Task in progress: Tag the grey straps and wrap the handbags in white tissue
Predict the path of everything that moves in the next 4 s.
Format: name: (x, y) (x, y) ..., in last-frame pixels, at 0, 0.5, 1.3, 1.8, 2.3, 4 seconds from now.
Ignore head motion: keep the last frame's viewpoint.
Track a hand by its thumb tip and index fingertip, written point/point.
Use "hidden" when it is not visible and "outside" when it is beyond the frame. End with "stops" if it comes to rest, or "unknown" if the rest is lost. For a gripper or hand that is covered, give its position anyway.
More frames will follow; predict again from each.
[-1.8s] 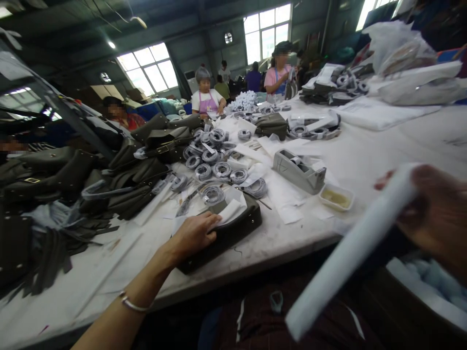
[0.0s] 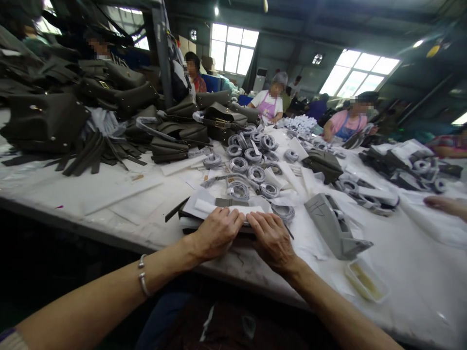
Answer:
olive handbag with white tissue and foam padding: (226, 214) (215, 215) (212, 211) (215, 214) (211, 202) (222, 223)
left hand: (232, 230)/(242, 218) (228, 232)/(236, 223) (204, 222)/(219, 209) (201, 219)/(212, 206) (204, 210)/(207, 196) (218, 232)/(229, 225)
right hand: (255, 231)/(246, 217) (245, 237)/(239, 228) (271, 197)/(269, 196) (261, 200)/(262, 208) (247, 261)/(263, 285) (259, 194)/(260, 195)

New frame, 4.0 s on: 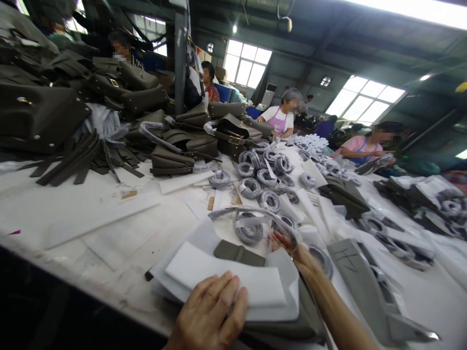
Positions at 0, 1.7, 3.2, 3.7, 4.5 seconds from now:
olive handbag with white tissue and foam padding: (232, 280) (235, 276) (240, 280) stops
coiled grey strap: (320, 261) hidden (350, 282) stops
left hand: (231, 317)/(246, 297) (247, 305)/(256, 290) (276, 330)/(280, 300) (264, 320)/(277, 312) (271, 315)/(277, 306)

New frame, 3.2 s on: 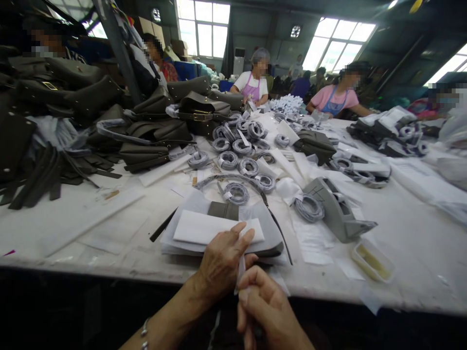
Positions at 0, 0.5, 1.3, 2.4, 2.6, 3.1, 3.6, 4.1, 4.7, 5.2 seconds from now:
small white tissue strip: (241, 272) (247, 267) (246, 311) (252, 233) (254, 228) (257, 214) (263, 194) (254, 225) (257, 221) (258, 222)
translucent tissue strip: hidden hidden hidden (240, 306) (240, 306) (240, 306) (240, 306) (240, 306) (240, 306) (241, 291)
left hand: (252, 252)/(253, 232) (243, 249)/(253, 241) (248, 244)/(253, 238) (245, 245)/(252, 244) (249, 236)/(255, 234) (252, 226)/(255, 214) (248, 224)/(252, 207) (252, 228)/(259, 222) (255, 234)/(256, 238) (256, 233)/(256, 237)
right hand: (247, 285)/(243, 290) (284, 286)/(272, 278) outside (255, 239)/(257, 246) (256, 239)/(258, 245) (265, 215)/(266, 218) (282, 170)/(284, 178) (260, 224)/(260, 227) (272, 295)/(268, 294) (241, 291)/(238, 289)

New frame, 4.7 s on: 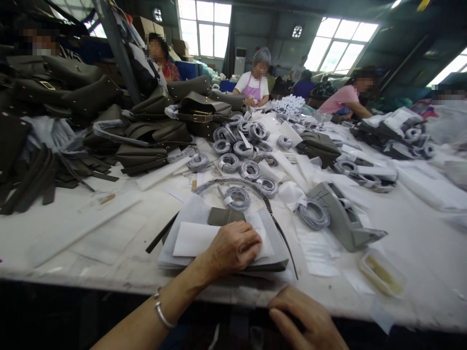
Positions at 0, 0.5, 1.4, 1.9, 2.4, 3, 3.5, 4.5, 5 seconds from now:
translucent tissue strip: (240, 321) (242, 306) (242, 321) (263, 316) (272, 303) (273, 302) (273, 288) (255, 260) (261, 255)
left hand: (258, 245)/(258, 249) (258, 244)/(258, 248) (259, 245)/(258, 248) (267, 256)/(260, 247) (261, 245)/(259, 248) (258, 240)/(259, 242) (263, 246)/(259, 246) (256, 245)/(257, 247) (253, 253)/(253, 260)
right hand: (276, 314)/(271, 313) (242, 307)/(239, 303) (255, 327)/(240, 319) (264, 301)/(262, 318) (271, 281)/(271, 304) (271, 285)/(272, 306) (279, 289)/(291, 308) (264, 266)/(258, 233) (260, 240)/(261, 244)

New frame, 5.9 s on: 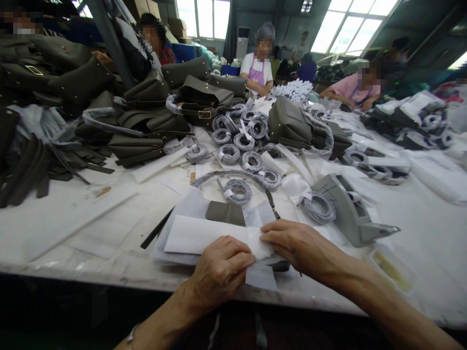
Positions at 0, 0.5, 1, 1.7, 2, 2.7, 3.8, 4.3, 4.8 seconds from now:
translucent tissue strip: (260, 257) (257, 254) (256, 263) (253, 239) (255, 237) (255, 238) (257, 234) (256, 233) (251, 235)
piece of clear tape: hidden hidden hidden hidden hidden hidden (368, 209) (371, 218) (375, 228)
left hand: (246, 261)/(257, 263) (245, 264)/(251, 268) (243, 265)/(251, 267) (253, 251)/(247, 268) (247, 246)/(246, 262) (265, 273)/(261, 252) (263, 269)/(264, 256) (261, 267)/(263, 254) (261, 271)/(260, 255)
right hand: (273, 244)/(261, 247) (269, 252)/(259, 258) (270, 277)/(253, 263) (262, 245)/(256, 252) (253, 233)/(256, 242) (255, 234)/(257, 236) (366, 206)/(367, 213) unknown

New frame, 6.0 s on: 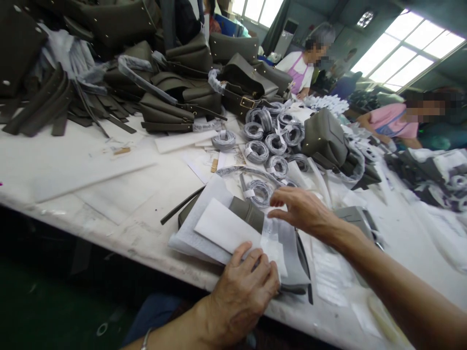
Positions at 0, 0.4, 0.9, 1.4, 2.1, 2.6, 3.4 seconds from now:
olive handbag with white tissue and foam padding: (239, 235) (235, 234) (255, 233) (262, 235) (263, 238) (263, 234) (262, 234)
translucent tissue strip: (272, 246) (274, 238) (288, 233) (292, 230) (292, 234) stops
left hand: (273, 285)/(275, 267) (267, 285)/(274, 270) (241, 264)/(250, 245) (221, 279)/(232, 272) (213, 263)/(224, 267) (215, 253)/(235, 243) (208, 256)/(219, 258)
right hand: (269, 214)/(270, 208) (277, 258)/(271, 247) (305, 246)/(296, 227) (242, 265)/(238, 229) (242, 264)/(240, 233) (247, 252)/(233, 234) (234, 256)/(238, 225)

